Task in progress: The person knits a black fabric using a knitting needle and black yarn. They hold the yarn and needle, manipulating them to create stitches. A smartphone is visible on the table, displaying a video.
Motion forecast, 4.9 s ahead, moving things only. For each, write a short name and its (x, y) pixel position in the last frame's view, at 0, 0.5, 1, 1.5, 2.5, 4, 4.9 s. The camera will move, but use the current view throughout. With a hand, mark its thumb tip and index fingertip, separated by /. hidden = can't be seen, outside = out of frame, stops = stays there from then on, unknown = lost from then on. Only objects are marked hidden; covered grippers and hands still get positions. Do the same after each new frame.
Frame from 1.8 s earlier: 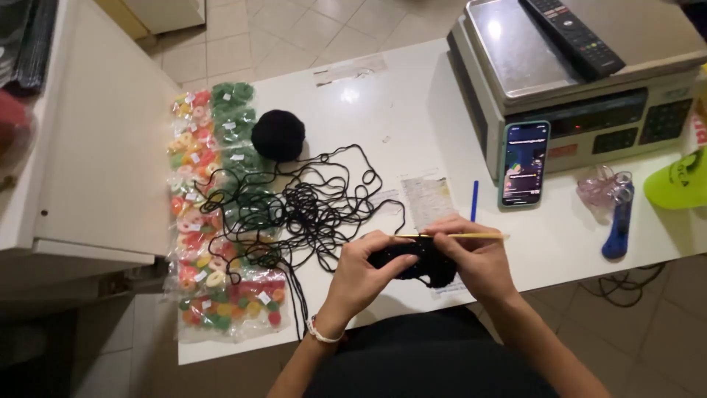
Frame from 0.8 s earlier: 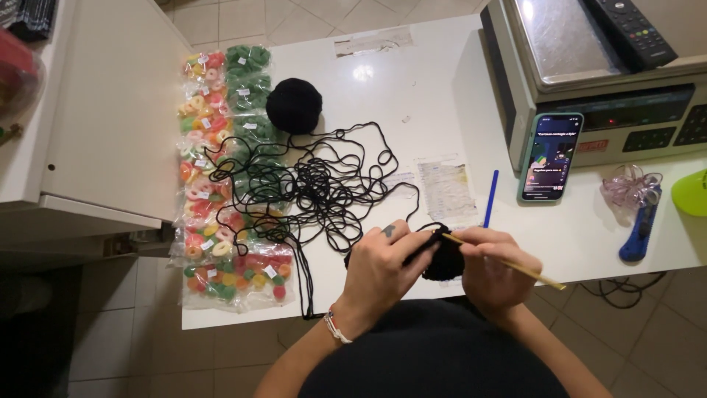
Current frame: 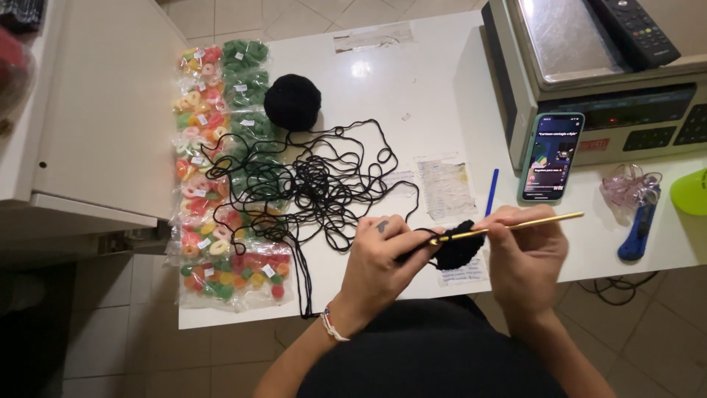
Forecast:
gold crochet hook: (507, 228) (474, 259) (497, 217) (462, 228) (499, 257) (492, 208) (479, 218)
black knitted fabric: (447, 247) (449, 239) (438, 292) (437, 270) (433, 250) (445, 250) (441, 265)
left hand: (435, 244)/(439, 235) (438, 245)/(441, 227) (432, 283)/(440, 276) (433, 266)/(425, 273) (428, 243)/(428, 233) (434, 251)/(437, 246) (436, 257)/(437, 250)
right hand: (490, 226)/(499, 225) (444, 250)/(461, 258) (489, 221)/(494, 212) (461, 221)/(464, 228) (451, 234)/(474, 240) (486, 202)/(495, 199) (481, 205)/(477, 211)

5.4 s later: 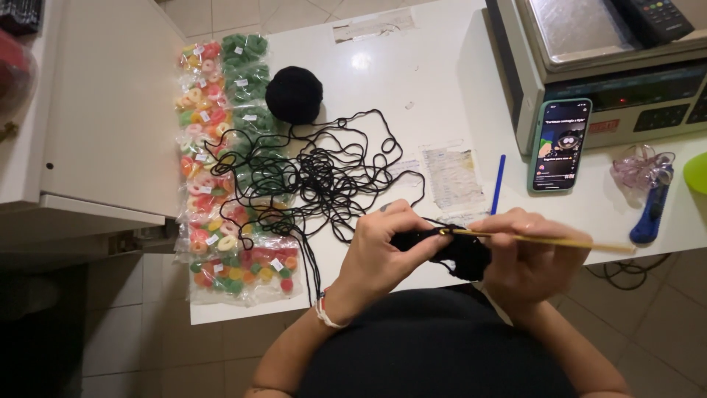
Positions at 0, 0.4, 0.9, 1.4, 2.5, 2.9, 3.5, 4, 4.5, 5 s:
gold crochet hook: (537, 240) (504, 253) (514, 210) (493, 245) (528, 209) (492, 263) (542, 209) (501, 267) (519, 210) (503, 203)
black knitted fabric: (451, 248) (446, 240) (462, 245) (446, 236) (459, 247) (439, 238) (465, 247) (447, 241) (464, 254) (463, 269)
left hand: (446, 239)/(435, 238) (445, 239)/(446, 234) (442, 236)/(445, 228) (446, 228)/(446, 220) (447, 236)/(430, 234) (443, 229)/(426, 227) (439, 235)/(442, 233) (436, 222)/(431, 217) (447, 257)/(455, 250) (444, 266)/(453, 261)
right hand: (498, 234)/(524, 231) (477, 238)/(488, 241) (500, 201)/(516, 208) (459, 225)/(469, 235) (505, 207)/(524, 207) (453, 248)/(476, 247) (527, 197)/(540, 205) (457, 249)/(482, 259) (514, 205)/(527, 202) (510, 192)/(506, 192)

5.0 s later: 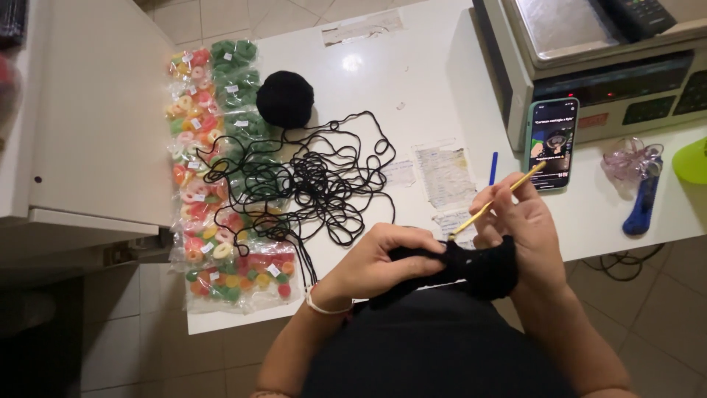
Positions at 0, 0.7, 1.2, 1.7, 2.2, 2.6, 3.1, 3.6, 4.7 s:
gold crochet hook: (497, 200) (517, 263) (524, 234) (513, 214) (499, 221) (511, 194) (508, 187) (532, 210) (514, 209)
black knitted fabric: (460, 268) (447, 246) (456, 237) (464, 241) (460, 237) (465, 254) (463, 256) (461, 243) (471, 247)
left hand: (440, 265)/(449, 260) (439, 234)/(437, 226) (446, 233)/(446, 234) (445, 219)/(439, 219) (448, 224)/(454, 217) (446, 259)/(452, 256) (442, 250)/(455, 248) (443, 227)/(435, 222) (443, 233)/(446, 220)
right hand: (504, 189)/(500, 189) (482, 250)/(494, 250) (497, 223)/(523, 224) (486, 207)/(508, 210) (469, 216)/(496, 221) (510, 189)/(516, 181) (511, 177)/(509, 174) (509, 205)/(526, 207) (507, 204)/(518, 209)

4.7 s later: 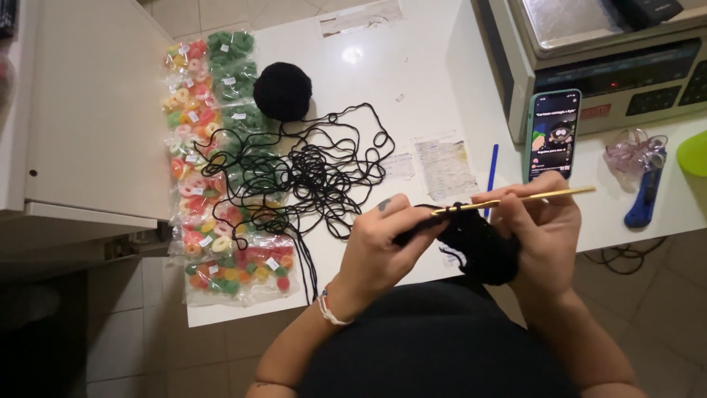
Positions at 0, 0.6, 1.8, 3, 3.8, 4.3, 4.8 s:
gold crochet hook: (513, 201) (517, 218) (537, 257) (516, 228) (511, 209) (500, 200) (518, 206)
black knitted fabric: (468, 240) (472, 247) (458, 247) (460, 236) (466, 249) (458, 274) (455, 248)
left hand: (440, 227)/(443, 213) (451, 243)/(451, 245) (445, 231)/(443, 220) (437, 210)/(431, 209) (444, 246)/(439, 250) (425, 279)/(424, 272) (436, 231)/(432, 224)
right hand: (505, 196)/(516, 201) (502, 218)/(521, 213) (499, 250)/(511, 238) (487, 219)/(515, 222) (498, 207)/(515, 206) (498, 197)/(501, 196) (500, 201)/(512, 203)

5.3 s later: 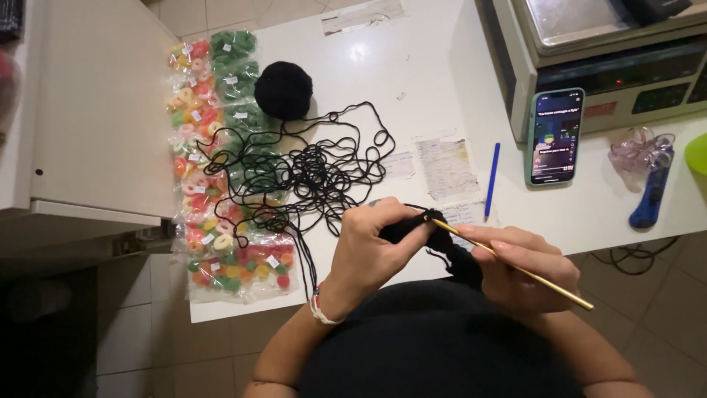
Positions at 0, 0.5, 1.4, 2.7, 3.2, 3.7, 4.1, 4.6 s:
gold crochet hook: (508, 262) (474, 244) (530, 235) (538, 227) (543, 228) (536, 298) (504, 276) (565, 250)
black knitted fabric: (441, 242) (432, 224) (479, 272) (491, 298) (491, 279) (467, 252) (458, 242) (491, 268)
left hand: (433, 225)/(429, 219) (438, 226)/(436, 224) (447, 255)/(449, 254) (465, 295)/(465, 290) (474, 260)/(476, 247) (462, 246)/(464, 231) (470, 251)/(465, 243) (468, 257)/(466, 259)
right hand: (476, 249)/(488, 245) (450, 238)/(458, 237) (527, 228)/(538, 236) (540, 223)/(537, 225) (534, 223)/(542, 228) (500, 284)/(523, 287) (479, 265)/(487, 259) (544, 244)/(562, 250)

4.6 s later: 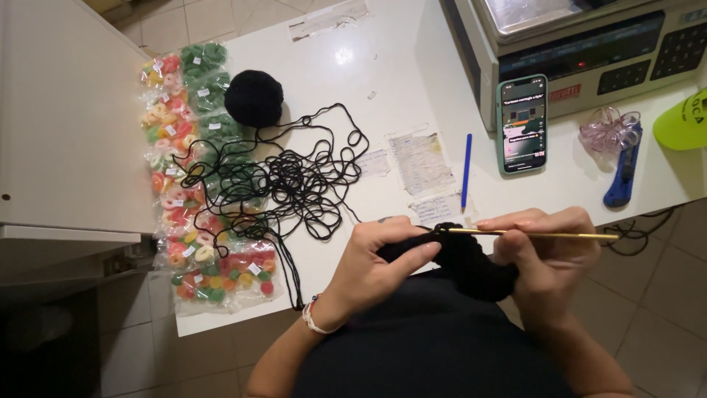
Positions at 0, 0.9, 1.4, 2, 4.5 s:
gold crochet hook: (528, 233) (496, 239) (498, 214) (450, 216) (444, 190)
black knitted fabric: (458, 256) (452, 255) (459, 286) (421, 242) (450, 223)
left hand: (435, 248)/(435, 250) (436, 249)/(442, 231) (425, 286)/(434, 278) (396, 220)/(398, 240) (395, 213)/(402, 231)
right hand: (507, 228)/(526, 233) (480, 243)/(496, 236) (499, 205)/(502, 201) (448, 212)/(459, 190) (483, 206)/(480, 199)

